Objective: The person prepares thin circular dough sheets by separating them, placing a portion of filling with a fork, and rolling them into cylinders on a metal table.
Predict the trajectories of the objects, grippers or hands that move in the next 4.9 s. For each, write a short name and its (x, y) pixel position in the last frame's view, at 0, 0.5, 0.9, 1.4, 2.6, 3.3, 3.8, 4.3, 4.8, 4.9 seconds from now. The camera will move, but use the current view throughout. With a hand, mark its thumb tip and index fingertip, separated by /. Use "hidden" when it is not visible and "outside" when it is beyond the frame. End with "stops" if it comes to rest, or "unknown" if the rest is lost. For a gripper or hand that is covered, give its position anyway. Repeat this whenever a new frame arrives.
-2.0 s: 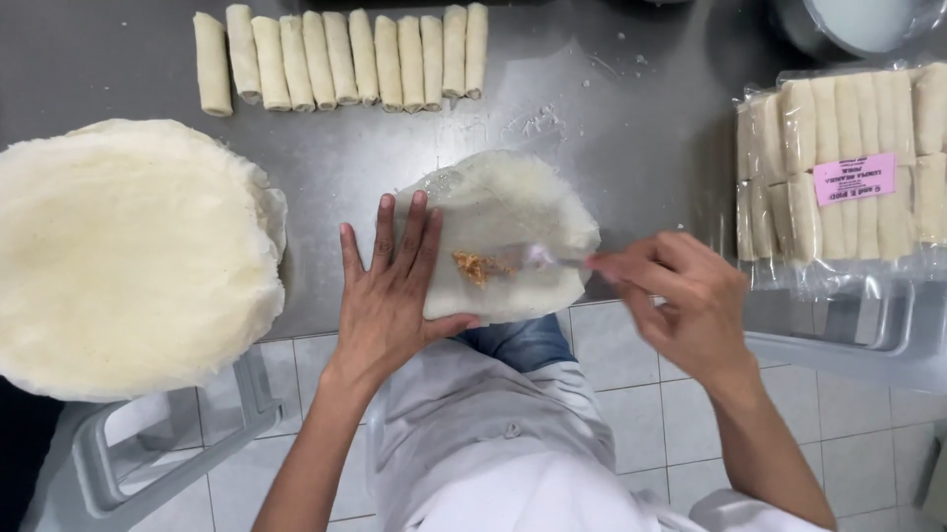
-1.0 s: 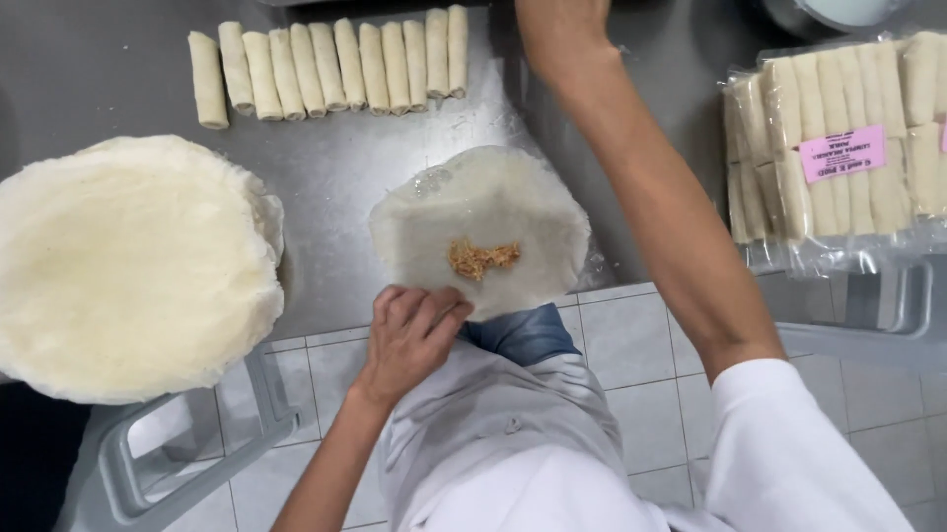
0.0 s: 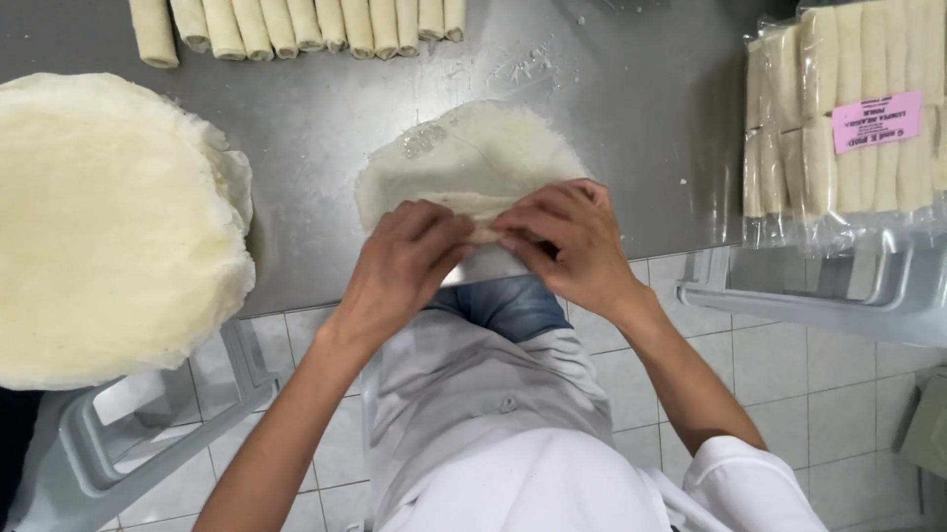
thin round dough sheet: (473, 185) (506, 166) (492, 163) (484, 169) (484, 160) (482, 138) (486, 114) (486, 114) (463, 135) (473, 96)
left hand: (475, 240)/(467, 232) (456, 237)/(467, 224) (483, 219)/(491, 206) (473, 216)/(484, 210) (470, 217)/(472, 202) (453, 149)/(456, 135) (443, 123)/(470, 93) (446, 157)/(471, 108) (429, 213)/(325, 148) (428, 225)/(328, 162)
right hand: (502, 231)/(496, 219) (478, 223)/(472, 214) (523, 242)/(508, 212) (518, 188)/(524, 126) (507, 190)/(506, 170) (510, 135)/(496, 128) (519, 114)/(501, 98) (516, 125)/(494, 106) (468, 149)/(466, 127) (468, 108)/(474, 72)

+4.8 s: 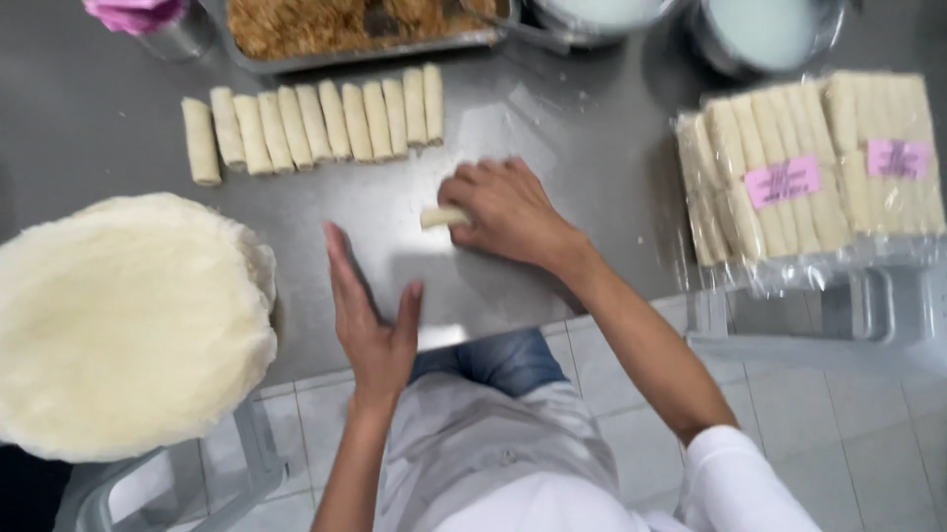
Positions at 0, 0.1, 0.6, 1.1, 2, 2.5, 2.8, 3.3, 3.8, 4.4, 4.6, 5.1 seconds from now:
metal fork: (518, 28) (518, 28) (518, 28) (518, 28) (518, 28) (518, 28) (518, 28) (518, 28) (512, 25) (505, 22) (500, 21) (510, 221)
thin round dough sheet: (448, 217) (453, 187) (450, 111) stops
thin round dough sheet: hidden hidden hidden (162, 327) (472, 265) stops
portion of orange-brown filling: hidden hidden hidden hidden hidden hidden hidden hidden (470, 6) (470, 6) (472, 6) (450, 222)
left hand: (422, 283)/(336, 238) (422, 293)/(338, 249) (396, 297)/(327, 258) (157, 324)/(164, 324) (411, 332)/(430, 323) (471, 307)/(413, 245) (470, 305)/(430, 244) (472, 307)/(432, 246) (471, 308)/(429, 245) (471, 309)/(428, 245) (471, 309)/(428, 245) (472, 353)/(418, 249)
right hand: (453, 228)/(450, 211) (451, 196)/(453, 168) (475, 112)/(480, 103) (558, 234)/(556, 216) (550, 298)/(533, 299) (510, 193)/(495, 165) (586, 25)/(597, 21) (446, 243)/(440, 198) (509, 39)/(487, 11) (564, 0)/(526, 16) outside/(513, 15) (555, 224)/(545, 217)

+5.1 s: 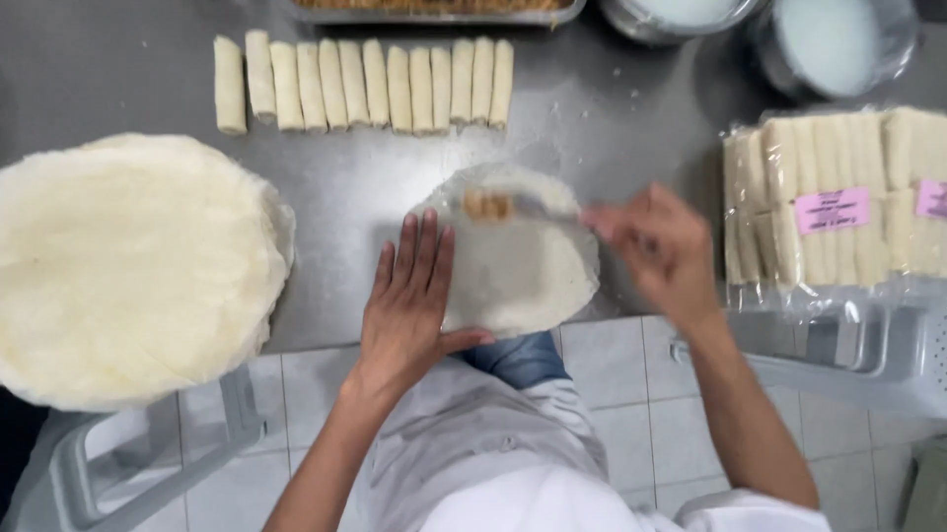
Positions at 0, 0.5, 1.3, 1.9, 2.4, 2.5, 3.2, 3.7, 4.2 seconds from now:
metal fork: (553, 213) (567, 272) hidden hidden hidden hidden hidden hidden hidden
thin round dough sheet: (506, 251) (506, 251) (501, 222) (506, 221) (511, 216) (494, 215) (499, 209) (502, 198) (501, 168)
portion of orange-brown filling: (487, 205) (494, 282) hidden hidden hidden hidden hidden hidden hidden
left hand: (490, 342)/(449, 229) (492, 345)/(444, 229) (490, 256)/(490, 236) (443, 271)/(446, 256) (484, 265)/(492, 255) (481, 266)/(486, 247) (485, 240)/(488, 226) (470, 214)/(484, 186) (461, 188)/(489, 158)
right hand: (601, 222)/(591, 213) (615, 258)/(603, 254) (520, 255)/(516, 235) (494, 261)/(482, 248) (555, 274)/(541, 248) (519, 284)/(508, 261) (509, 238)/(516, 225) (521, 204)/(510, 184) (523, 178)/(507, 157)

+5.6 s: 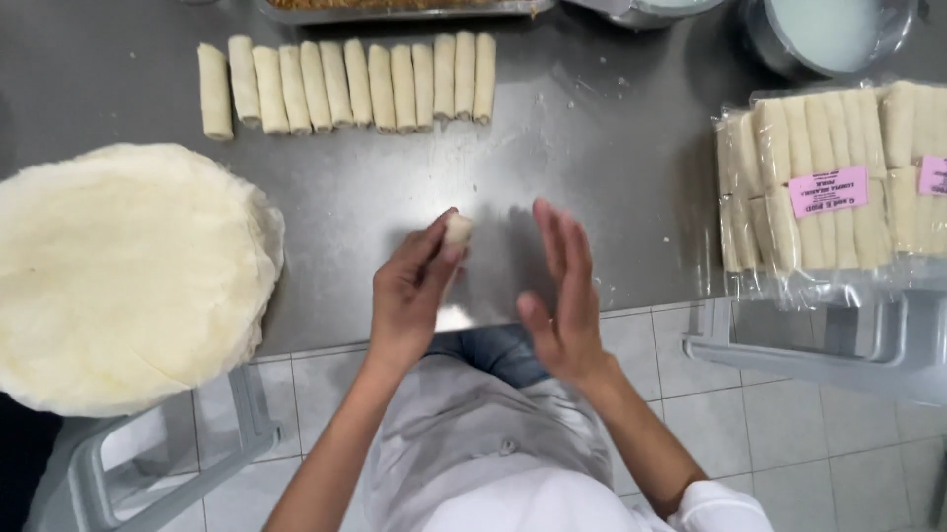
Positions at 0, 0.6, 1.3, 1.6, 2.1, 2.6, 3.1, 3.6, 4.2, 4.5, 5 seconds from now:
thin round dough sheet: (457, 232) (322, 128) (187, 24) (222, 39) (260, 87) stops
left hand: (457, 249)/(463, 215) (251, 125)/(241, 74) (203, 49)/outside (251, 68)/(205, 14) (485, 229)/(513, 199) (511, 271)/(519, 218) (506, 205)/(501, 206) (554, 357)/(556, 350) (408, 346)/(392, 343) (413, 365)/(407, 367) (361, 334)/(462, 328)
right hand: (517, 300)/(560, 214) (568, 241)/(591, 187) (562, 232)/(559, 211) (566, 232)/(558, 215) (585, 231)/(577, 212) (581, 230)/(575, 214) (579, 232)/(572, 219) (582, 224)/(573, 217) (576, 230)/(563, 222) (573, 229)/(561, 223) (568, 231)/(553, 226)

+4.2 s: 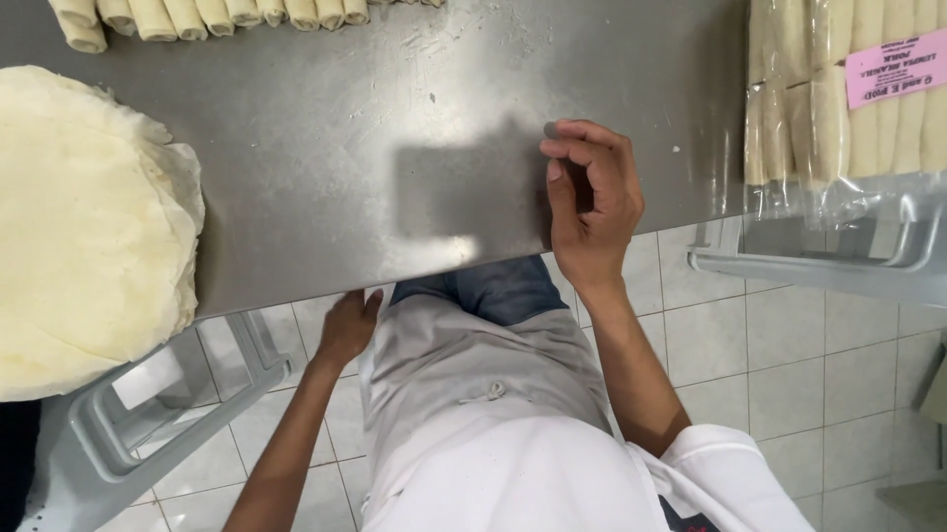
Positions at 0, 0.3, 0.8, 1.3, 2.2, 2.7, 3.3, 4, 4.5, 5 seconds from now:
left hand: (391, 292)/(376, 288) (392, 317)/(390, 316) (294, 310)/(425, 289) (322, 350)/(303, 309) (239, 327)/(374, 277) (283, 324)/(394, 270) (611, 350)/(613, 336) (610, 322)/(645, 336) (556, 264)/(622, 294) (109, 243)/(49, 232)
right hand: (561, 156)/(545, 146) (557, 155)/(542, 148) (552, 158)/(532, 152) (548, 160)/(528, 155) (541, 164)/(524, 161) (540, 166)/(523, 163) (516, 191)/(512, 174) (510, 215)/(504, 187) (561, 198)/(528, 187) (571, 178)/(560, 157)

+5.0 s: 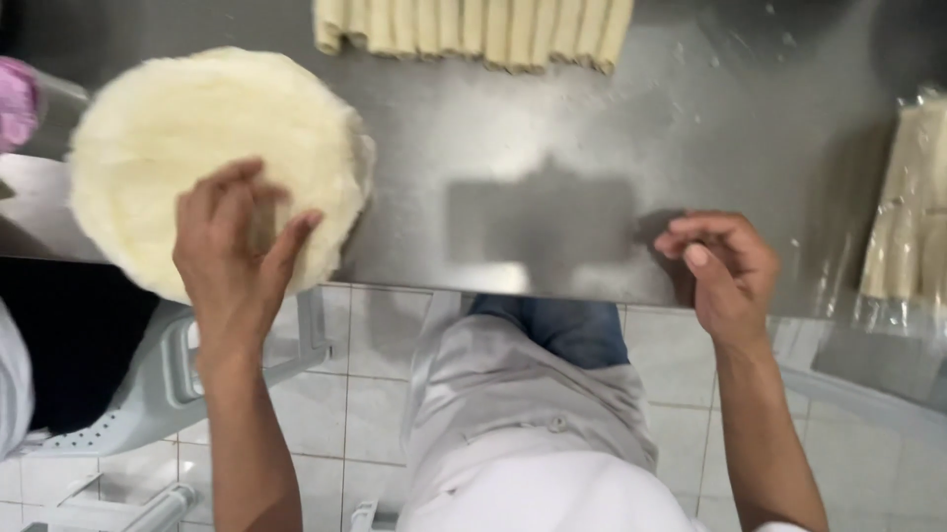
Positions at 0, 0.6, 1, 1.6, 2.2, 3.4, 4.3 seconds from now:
thin round dough sheet: hidden (542, 236) (540, 196) (569, 226) (578, 312) (579, 226) (579, 226)
left hand: (312, 209)/(270, 189) (498, 207)/(475, 171) (469, 135)/(451, 131) (611, 313)/(580, 240) (597, 226)/(581, 246) (561, 265)/(514, 179) (562, 265)/(510, 184)
right hand: (690, 247)/(681, 226) (654, 228)/(684, 190) (651, 147)/(659, 144) (591, 254)/(587, 226) (694, 287)/(626, 254) outside (651, 76)/(634, 51)

